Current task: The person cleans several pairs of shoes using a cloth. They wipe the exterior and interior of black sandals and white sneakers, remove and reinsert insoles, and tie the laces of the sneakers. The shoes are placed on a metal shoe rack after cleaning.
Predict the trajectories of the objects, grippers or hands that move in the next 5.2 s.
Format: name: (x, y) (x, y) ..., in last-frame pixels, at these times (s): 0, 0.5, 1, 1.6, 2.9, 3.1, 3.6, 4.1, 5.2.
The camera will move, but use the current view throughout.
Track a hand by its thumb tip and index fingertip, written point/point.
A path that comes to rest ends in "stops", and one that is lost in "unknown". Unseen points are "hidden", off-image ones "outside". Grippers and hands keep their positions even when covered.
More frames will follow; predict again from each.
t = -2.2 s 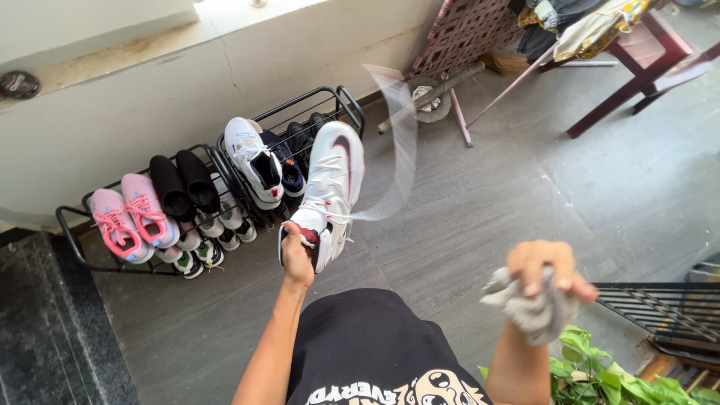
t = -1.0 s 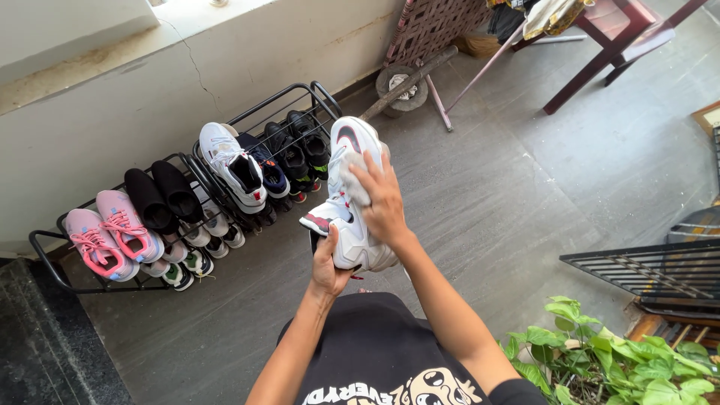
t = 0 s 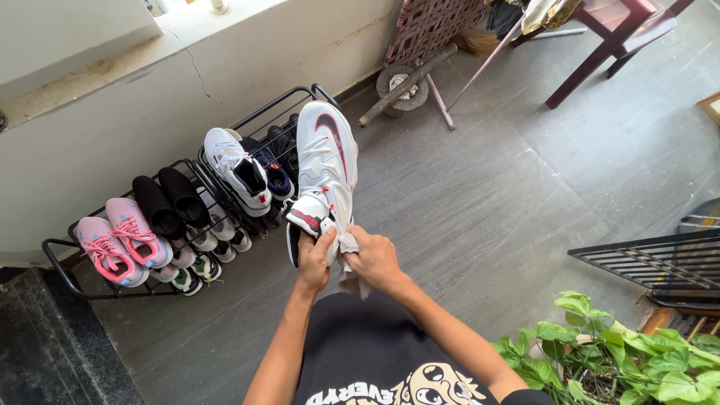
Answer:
white high-top sneaker with red accents: (324, 180) (369, 238) (346, 200) (335, 192) (385, 181) (387, 173) (372, 178) (349, 196) (358, 169)
grey cleaning cloth: (349, 259) (412, 147) (360, 215) (351, 229) (433, 136) (384, 175) (389, 162) (354, 185) (343, 210)
left hand: (332, 229)/(327, 207) (347, 243)/(353, 231) (329, 227)/(340, 214) (313, 225)/(327, 208) (377, 246)/(378, 226) (380, 243)/(379, 221) (372, 234)/(374, 214) (361, 248)/(373, 227) (347, 235)/(349, 217)
right hand: (341, 251)/(342, 238) (422, 138)/(425, 119) (362, 223)/(357, 205) (358, 242)/(348, 224) (441, 157)/(437, 128) (397, 187)/(388, 172) (394, 186)/(384, 182) (368, 204)/(354, 190) (363, 227)/(346, 219)

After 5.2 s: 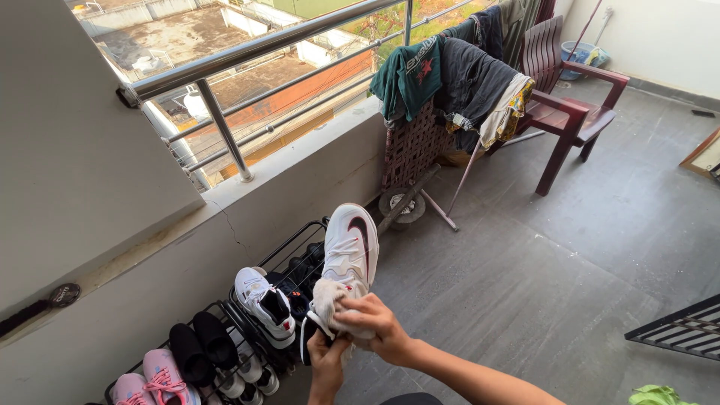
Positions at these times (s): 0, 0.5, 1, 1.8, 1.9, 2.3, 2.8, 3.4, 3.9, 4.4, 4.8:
white high-top sneaker with red accents: (347, 270) (344, 254) (360, 257) (371, 247) (374, 244) (363, 256) (364, 278) (358, 273) (347, 279) (345, 292) (322, 259)
grey cleaning cloth: (335, 306) (329, 298) (425, 233) (441, 230) (449, 227) (470, 242) (318, 249) (303, 251) (391, 266) (361, 270) (355, 279)
left hand: (347, 334)/(347, 317) (339, 321)/(339, 301) (357, 327)/(359, 299) (310, 305)/(337, 288) (297, 303)/(334, 286) (316, 286)/(321, 275) (315, 295)/(321, 284) (324, 297)/(326, 282) (344, 292)/(347, 300) (360, 304)/(352, 295) (309, 285)/(340, 281)
right hand: (356, 320)/(338, 314) (350, 325)/(331, 313) (411, 214)/(417, 195) (420, 239)/(433, 214) (431, 238)/(444, 212) (482, 240)/(480, 219) (327, 286)/(313, 266) (327, 273)/(306, 243) (400, 266)/(398, 244) (358, 272)/(351, 256) (348, 275)/(354, 258)

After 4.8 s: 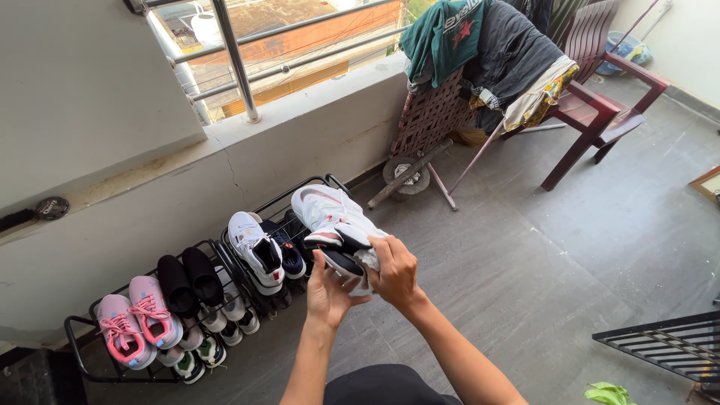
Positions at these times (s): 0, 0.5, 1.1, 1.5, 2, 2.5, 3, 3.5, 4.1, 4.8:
white high-top sneaker with red accents: (335, 231) (332, 251) (309, 250) (326, 248) (347, 286) (346, 287) (352, 281) (329, 280) (313, 276) (311, 273)
grey cleaning cloth: (369, 259) (392, 274) (327, 277) (350, 299) (394, 248) (357, 272) (424, 193) (415, 285) (394, 240) (377, 313)
left hand: (317, 254)/(347, 254) (351, 272)/(357, 278) (323, 278)/(322, 287) (329, 273)/(329, 289) (338, 282)/(333, 302) (347, 290)/(338, 304) (336, 280)/(329, 303) (343, 287)/(334, 303) (302, 281)/(300, 306) (326, 294)/(319, 309)
right hand: (362, 253)/(371, 237) (400, 255)/(400, 245) (333, 323)/(331, 275) (340, 332)/(355, 297) (386, 277)/(380, 253) (372, 270)/(366, 247) (407, 208)/(411, 198) (384, 312)/(387, 307) (383, 264)/(403, 240) (356, 309)/(337, 310)

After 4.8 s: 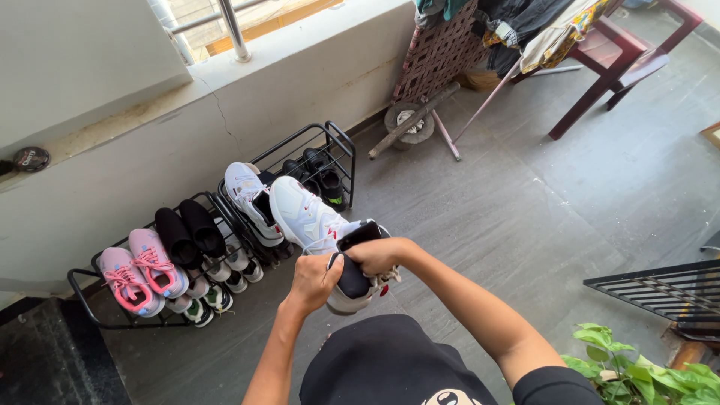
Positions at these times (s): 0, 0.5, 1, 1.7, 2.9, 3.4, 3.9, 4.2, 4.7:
white high-top sneaker with red accents: (324, 236) (309, 230) (313, 225) (311, 217) (332, 233) (314, 159) (293, 168) stops
white high-top sneaker with red accents: (250, 200) (250, 200) (250, 200) (250, 200) (250, 200) (259, 204) (257, 212) (264, 224) (306, 241)
grey cleaning cloth: (388, 273) (359, 279) (365, 258) (374, 272) (364, 281) (322, 197) (319, 225) (327, 256) (354, 317)
left hand: (340, 257)/(332, 271) (309, 251)/(314, 262) (305, 250)/(315, 259) (283, 224)/(294, 238) (343, 241)/(343, 258) (271, 213)/(288, 213) (276, 236)/(284, 228) (286, 262)/(297, 255) (294, 294)/(317, 286)
right hand: (367, 269)/(348, 270) (329, 271)/(326, 272) (352, 246)/(349, 253) (383, 287)/(370, 275) (370, 266)/(370, 253) (332, 190)/(337, 186) (322, 208)/(319, 188) (327, 240)/(315, 228) (332, 304)/(337, 297)

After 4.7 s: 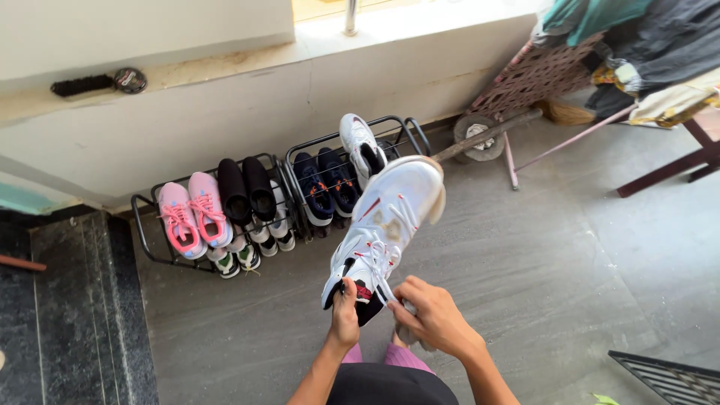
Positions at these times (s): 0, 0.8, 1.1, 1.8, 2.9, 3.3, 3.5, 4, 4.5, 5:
white high-top sneaker with red accents: (380, 234) (470, 236) (445, 218) (474, 235) (439, 205) (449, 211) (464, 235) (458, 249) (428, 243) (416, 235)
grey cleaning cloth: (409, 326) (463, 373) (488, 395) (486, 302) (540, 239) (557, 218) (486, 208) (463, 197) (618, 220) (419, 271)
left hand: (346, 278)/(367, 277) (416, 281)/(426, 259) (389, 257)/(413, 256) (420, 286)/(430, 260) (382, 229)/(409, 215) (386, 241)/(415, 225) (405, 262)/(430, 243) (408, 279)/(421, 257) (351, 258)/(386, 247) (337, 258)/(367, 248)
right hand: (390, 306)/(397, 300) (442, 275)/(444, 262) (494, 375)/(499, 373) (478, 279)/(482, 259) outside (577, 234)/(586, 212) (473, 238)/(465, 227) (462, 233)/(450, 221) (635, 228)/(654, 206) (415, 300)/(403, 283)

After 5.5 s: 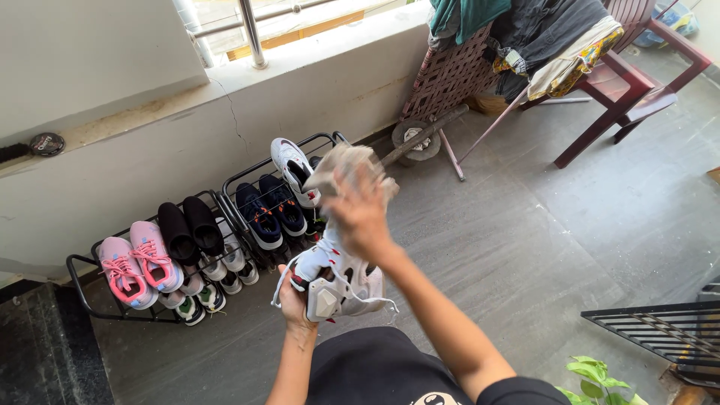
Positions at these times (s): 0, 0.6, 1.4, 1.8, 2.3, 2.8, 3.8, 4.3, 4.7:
white high-top sneaker with red accents: (338, 253) (324, 215) (332, 211) (343, 221) (334, 234) (332, 243) (330, 242) (304, 228) (320, 241)
grey cleaning cloth: (349, 174) (417, 170) (396, 193) (325, 233) (432, 145) (320, 336) (419, 152) (301, 292) (332, 170)
left hand: (282, 266)/(306, 253) (267, 249)/(290, 231) (274, 243)/(306, 225) (308, 260)/(320, 242) (357, 274)/(349, 255) (345, 286)/(345, 271) (297, 261)/(302, 253) (268, 248)/(261, 238) (290, 243)/(286, 230)
right hand: (336, 209)/(327, 206) (423, 191)/(412, 173) (413, 204)/(408, 186) (341, 280)/(328, 259) (421, 177)/(416, 167) (327, 303)/(308, 296) (440, 158)/(435, 148) (316, 328)/(306, 319) (325, 201)/(324, 166)

